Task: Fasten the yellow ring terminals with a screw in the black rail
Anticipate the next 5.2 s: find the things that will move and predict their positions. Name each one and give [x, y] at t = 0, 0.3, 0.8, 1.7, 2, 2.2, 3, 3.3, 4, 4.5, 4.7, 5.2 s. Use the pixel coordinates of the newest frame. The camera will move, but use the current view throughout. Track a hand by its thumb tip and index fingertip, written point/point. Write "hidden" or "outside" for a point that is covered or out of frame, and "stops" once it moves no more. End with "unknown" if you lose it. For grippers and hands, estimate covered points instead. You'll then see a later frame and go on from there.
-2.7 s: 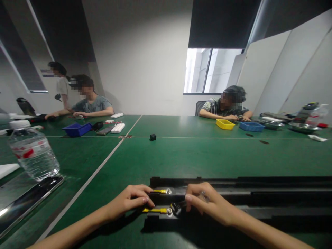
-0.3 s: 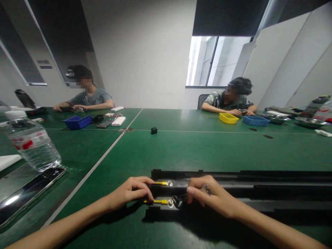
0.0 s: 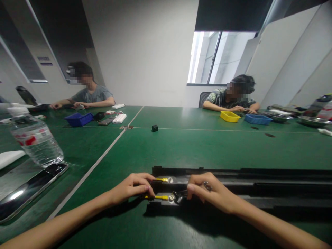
left hand: [153, 189]/[154, 200] [152, 187]/[154, 199] [152, 187]/[153, 200] [152, 187]/[154, 198] [153, 187]/[154, 198] [152, 187]/[153, 199] [152, 187]/[154, 199] [152, 187]/[153, 199] [153, 189]/[154, 199] [154, 191]/[156, 198] [154, 196]/[159, 199] [152, 199]/[167, 201]

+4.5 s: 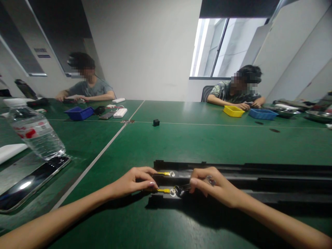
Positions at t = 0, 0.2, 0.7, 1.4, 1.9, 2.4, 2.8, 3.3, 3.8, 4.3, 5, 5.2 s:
left hand: [156, 184]/[158, 191] [157, 189]/[161, 192] [154, 192]/[170, 194] [148, 189]/[170, 192] [151, 188]/[170, 193] [152, 190]/[170, 193] stops
right hand: [188, 181]/[193, 193] [189, 181]/[193, 193] [189, 182]/[193, 193] [191, 181]/[193, 194] [190, 181]/[193, 191] [190, 181]/[193, 192] [191, 182]/[193, 191] [191, 182]/[193, 193] [191, 185]/[188, 193] [190, 187]/[188, 193] stops

